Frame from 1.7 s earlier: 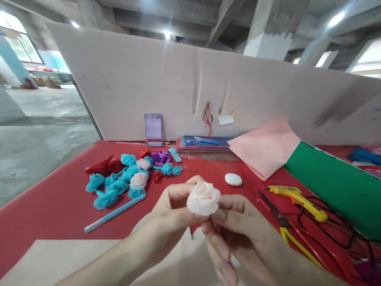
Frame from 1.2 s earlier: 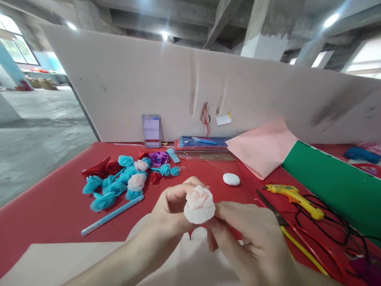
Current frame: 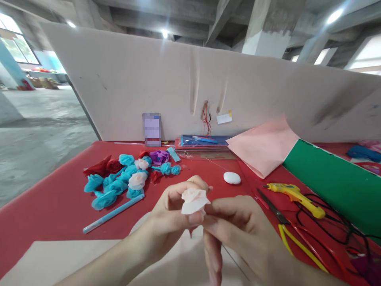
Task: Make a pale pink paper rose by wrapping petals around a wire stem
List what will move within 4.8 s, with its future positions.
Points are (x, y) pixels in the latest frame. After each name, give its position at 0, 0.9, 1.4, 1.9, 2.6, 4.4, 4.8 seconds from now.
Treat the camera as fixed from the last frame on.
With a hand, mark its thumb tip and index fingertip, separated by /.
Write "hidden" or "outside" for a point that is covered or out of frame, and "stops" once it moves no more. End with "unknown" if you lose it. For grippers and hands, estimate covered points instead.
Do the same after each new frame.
pale pink paper rose on wire stem: (195, 201) (200, 203) (201, 202) (197, 202) hidden hidden (198, 208)
left hand: (206, 217)/(203, 211) (194, 230)/(201, 219) unknown
right hand: (198, 221)/(210, 256) (218, 218)/(206, 204) (215, 221)/(210, 202) (209, 216)/(205, 208) (210, 220)/(206, 217) (224, 227)/(216, 242) (218, 216)/(218, 243)

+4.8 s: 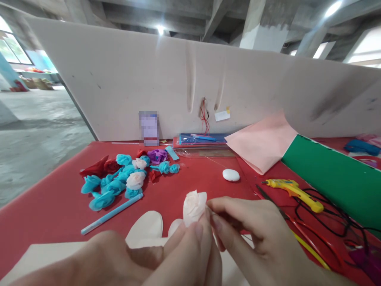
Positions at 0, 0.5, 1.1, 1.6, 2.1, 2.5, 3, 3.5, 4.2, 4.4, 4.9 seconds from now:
pale pink paper rose on wire stem: (194, 207) (193, 213) (230, 197) (222, 210) (215, 219) (212, 221) (204, 246) (205, 257) (214, 267) (215, 269) (218, 277)
right hand: (214, 215)/(214, 243) (203, 219)/(216, 259) (228, 199)/(215, 201) (220, 208)/(205, 203) (220, 210)/(208, 206) (226, 210)/(208, 211) (208, 231)/(217, 254) (206, 239)/(220, 262) (212, 245)/(216, 264) (213, 246)/(215, 264) (212, 256)/(214, 270)

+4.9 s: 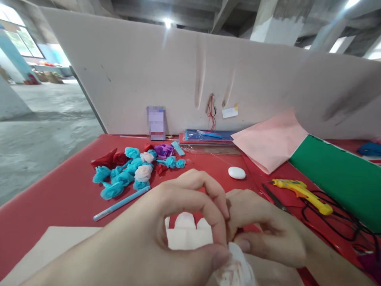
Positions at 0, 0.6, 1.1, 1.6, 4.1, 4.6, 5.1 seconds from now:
pale pink paper rose on wire stem: (236, 268) (254, 255) (248, 265) (235, 266) (224, 188) (224, 179) (223, 176)
left hand: (221, 254)/(225, 260) (218, 219)/(224, 230) (226, 235)/(241, 251) (212, 240)/(229, 263) unknown
right hand: (231, 247)/(230, 261) (241, 230)/(250, 250) (239, 242)/(231, 248) (230, 246)/(195, 256) (228, 183)/(230, 198) (230, 177)/(232, 190) (230, 176)/(232, 190)

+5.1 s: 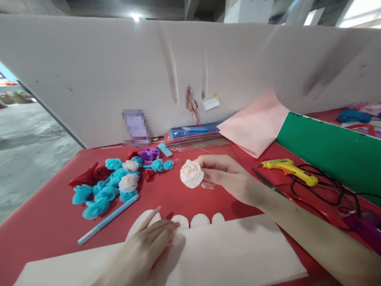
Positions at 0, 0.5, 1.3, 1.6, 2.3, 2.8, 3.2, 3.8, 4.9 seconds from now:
pale pink paper rose on wire stem: (191, 173) (193, 199) (176, 212) (172, 204) (170, 195) (176, 176) (174, 175) (170, 179) (167, 179)
pale pink paper petal: (179, 223) (156, 206) (177, 181) (177, 181) (166, 180) (171, 162) (167, 165) (168, 167) (174, 168)
left hand: (170, 243)/(180, 238) (148, 200)/(148, 206) (161, 189)/(175, 194) (162, 184)/(173, 190) (141, 167)/(167, 171) (152, 172)/(171, 159) (170, 182)/(175, 156) (179, 195)/(176, 162) (179, 186)/(172, 164)
right hand: (198, 171)/(202, 186) (192, 183)/(195, 202) (176, 199)/(170, 211) (174, 193)/(179, 210) (174, 187)/(174, 193) (179, 178)/(177, 185) (176, 175)/(179, 190) (174, 181)/(180, 194) (172, 184)/(179, 196)

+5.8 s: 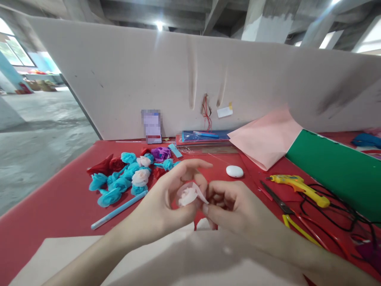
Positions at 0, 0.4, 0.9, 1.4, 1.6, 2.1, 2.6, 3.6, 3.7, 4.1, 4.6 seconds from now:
pale pink paper rose on wire stem: (188, 195) (190, 210) (190, 217) (190, 205) (189, 201) (189, 195) (223, 187) (208, 183) (207, 183) (207, 186) (205, 190)
pale pink paper petal: (192, 189) (187, 206) (187, 218) (187, 205) (187, 200) (188, 194) hidden hidden hidden hidden hidden
left hand: (199, 204)/(212, 169) (197, 212)/(218, 200) (187, 220)/(221, 223) (185, 210)/(212, 201) (188, 204)/(211, 186) (192, 196)/(208, 176) (187, 187)/(202, 182) (194, 186)/(195, 195) (194, 186)/(195, 197) (194, 191)/(197, 205) (193, 195)/(197, 206)
right hand: (201, 209)/(205, 215) (207, 221)/(202, 230) (204, 220)/(217, 233) (206, 212)/(203, 225) (205, 209)/(213, 223) (209, 203)/(204, 213) (221, 190)/(211, 213) (210, 194)/(192, 210) (210, 195)/(192, 211) (207, 200)/(196, 219) (210, 206)/(209, 229)

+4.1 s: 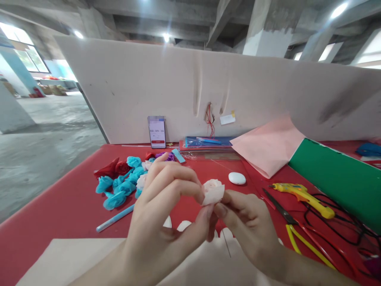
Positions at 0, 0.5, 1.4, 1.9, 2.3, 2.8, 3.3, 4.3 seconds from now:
pale pink paper rose on wire stem: (213, 191) (211, 196) (212, 202) (206, 210) (206, 209) (222, 202) (220, 205) (229, 220)
left hand: (201, 196)/(204, 208) (200, 199)/(205, 210) (194, 207)/(218, 225) unknown
right hand: (212, 205)/(202, 222) (215, 211)/(215, 233) (221, 218)/(213, 217) (218, 219)/(216, 239) (219, 223)/(213, 229) (228, 209)/(224, 227) (231, 216)/(223, 236) (220, 215)/(226, 237)

